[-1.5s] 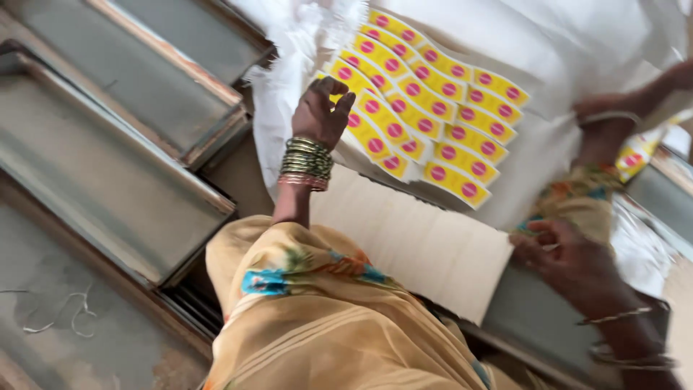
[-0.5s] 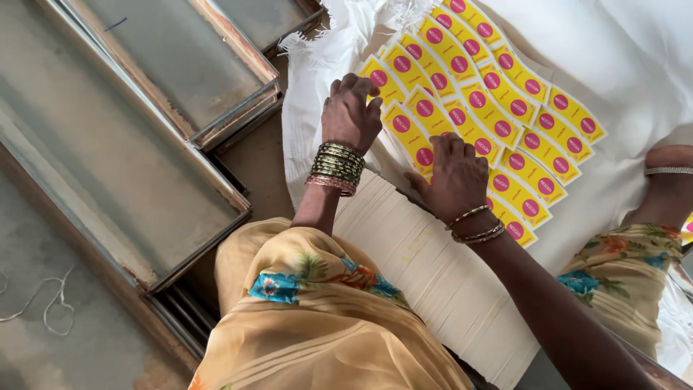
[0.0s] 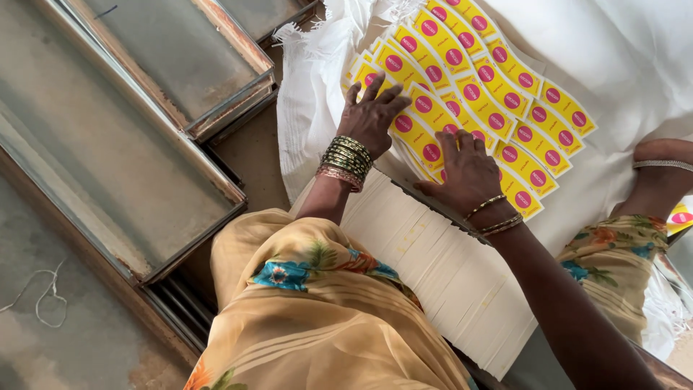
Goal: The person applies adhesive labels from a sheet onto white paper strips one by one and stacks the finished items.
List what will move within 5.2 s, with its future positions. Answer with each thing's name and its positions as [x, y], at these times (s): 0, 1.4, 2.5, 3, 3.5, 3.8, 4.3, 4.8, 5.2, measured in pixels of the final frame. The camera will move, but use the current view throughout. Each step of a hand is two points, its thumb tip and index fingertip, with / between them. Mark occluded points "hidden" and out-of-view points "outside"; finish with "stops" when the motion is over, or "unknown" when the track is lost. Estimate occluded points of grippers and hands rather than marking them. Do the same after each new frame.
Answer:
left hand: [380, 126]/[408, 100] [382, 108]/[403, 92] [383, 105]/[405, 73] [384, 109]/[401, 88] [389, 115]/[395, 100] [391, 105]/[396, 91] [396, 88]/[406, 66] [375, 96]/[391, 73] [374, 103]/[379, 80]
right hand: [416, 188]/[441, 134] [418, 169]/[432, 150] [451, 143]/[470, 125] [406, 172]/[424, 133] [403, 166]/[427, 148] [428, 142]/[438, 137] [441, 121]/[433, 126] [440, 132]/[437, 137] [447, 142]/[434, 147]

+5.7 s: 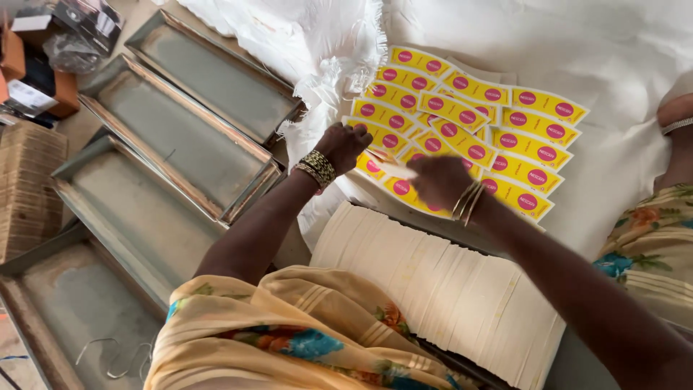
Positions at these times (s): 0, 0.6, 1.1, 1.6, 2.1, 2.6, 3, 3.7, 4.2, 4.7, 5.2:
bundle of yellow printed paper strips: [394, 167] [438, 144] [429, 139] [391, 116] [393, 132] [394, 130] [397, 135] [478, 241] [496, 269] [515, 263] [556, 295]
left hand: [354, 148]/[362, 143] [356, 144]/[363, 138] [364, 132]/[358, 117] [362, 153]/[369, 144] [363, 153]/[369, 142] [373, 143]/[370, 134] [343, 149]/[350, 137] [410, 209]/[411, 203] [476, 242]/[491, 225] [532, 296]/[527, 260] [545, 323]/[549, 286]
right hand: [412, 182]/[414, 174] [433, 142]/[427, 146] [422, 130]/[425, 134] [388, 104]/[388, 112] [386, 126]/[396, 136] [393, 134]/[398, 134] [391, 125]/[395, 129] [483, 226]/[458, 232] [551, 289]/[540, 235] [637, 315]/[567, 273] [634, 237]/[633, 234]

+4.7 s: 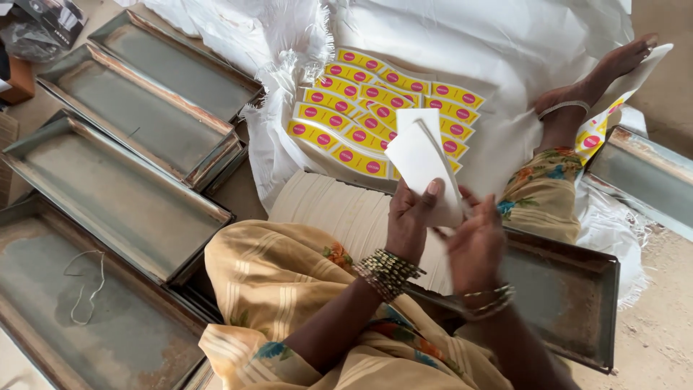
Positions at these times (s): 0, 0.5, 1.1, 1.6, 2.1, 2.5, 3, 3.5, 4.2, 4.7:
bundle of yellow printed paper strips: [426, 169] [452, 186] [424, 185] [426, 191] [434, 150] [395, 150] [383, 126] [377, 138] [342, 175] [352, 187]
left hand: [436, 186]/[436, 172] [445, 205]/[449, 186] [419, 197]/[423, 188] [404, 198]/[419, 189] [420, 169]/[379, 127] [377, 159]/[383, 137] [377, 142]/[369, 125] [360, 148]/[359, 128] [306, 189]/[319, 165] [323, 199]/[316, 171]
right hand: [500, 192]/[462, 180] [491, 133]/[493, 135] [474, 198]/[474, 196] [432, 227]/[449, 208] [446, 176]/[454, 158] [407, 156]/[407, 137] [386, 128]/[384, 103] [388, 146]/[387, 127] [373, 153]/[359, 150] [386, 182]/[376, 141]

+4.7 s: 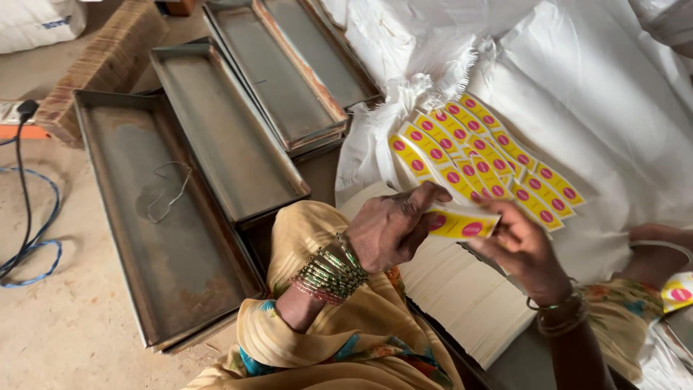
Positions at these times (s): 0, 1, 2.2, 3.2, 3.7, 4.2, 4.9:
bundle of yellow printed paper strips: [459, 223] [485, 173] [502, 253] [487, 288] [498, 302] [492, 307] [487, 304]
left hand: [435, 221]/[446, 194] [479, 187]/[477, 167] [484, 245]/[490, 240] [468, 277]/[484, 271] [470, 282]/[486, 282] [465, 286]/[482, 289] [473, 289]/[492, 285]
right hand: [486, 235]/[494, 193] [475, 183]/[507, 143] [525, 275]/[515, 254] [500, 298]/[484, 250] [476, 295]/[463, 266] [476, 289]/[459, 286] [492, 305]/[472, 283]

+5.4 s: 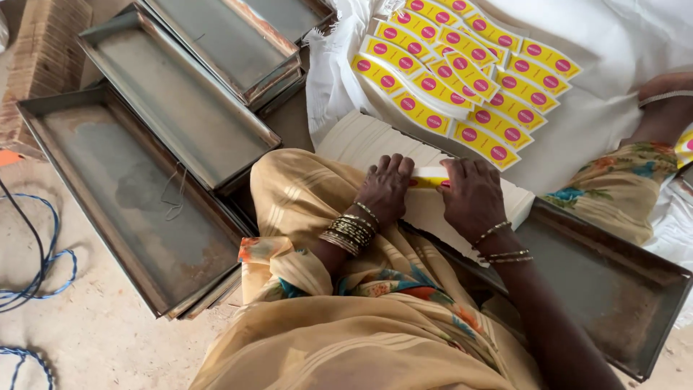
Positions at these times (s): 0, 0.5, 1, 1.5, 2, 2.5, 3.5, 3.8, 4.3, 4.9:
bundle of yellow printed paper strips: [429, 178] [428, 172] [411, 171] [447, 166] [439, 178] [447, 169] [466, 195] [541, 264] [513, 239] [511, 240]
left hand: [402, 192]/[408, 167] [413, 184]/[410, 163] [389, 179]/[391, 159] [431, 164]/[434, 145] [413, 181]/[419, 166] [419, 176]/[416, 164] [447, 192]/[448, 161] [398, 142]/[400, 129] [387, 154]/[389, 148] [387, 161]/[388, 157]
right hand: [442, 188]/[445, 163] [434, 174]/[430, 143] [425, 183]/[418, 154] [451, 177]/[458, 160] [463, 193]/[460, 159] [477, 184]/[467, 150] [485, 213]/[500, 200] [539, 250]/[561, 252] [507, 226]/[537, 229] [513, 209]/[535, 198]

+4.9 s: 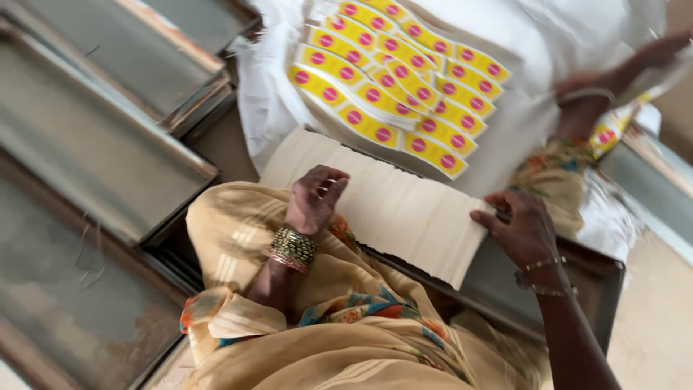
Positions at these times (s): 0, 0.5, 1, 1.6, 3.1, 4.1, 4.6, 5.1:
bundle of yellow printed paper strips: hidden hidden hidden hidden [363, 79] [430, 32] [393, 140] [394, 137]
left hand: [345, 181]/[345, 177] [334, 95]/[329, 91] [321, 96]/[338, 67] [322, 96]/[338, 61] [313, 61]/[323, 49] [304, 57]/[300, 33] [371, 142]/[372, 142] [384, 141]/[395, 132]
right hand: [473, 215]/[490, 202] [415, 142]/[428, 111] [388, 126]/[384, 84] [383, 122]/[383, 88] [367, 81]/[371, 73] [441, 18]/[434, 21] [409, 122]/[395, 119] [412, 136]/[404, 114]

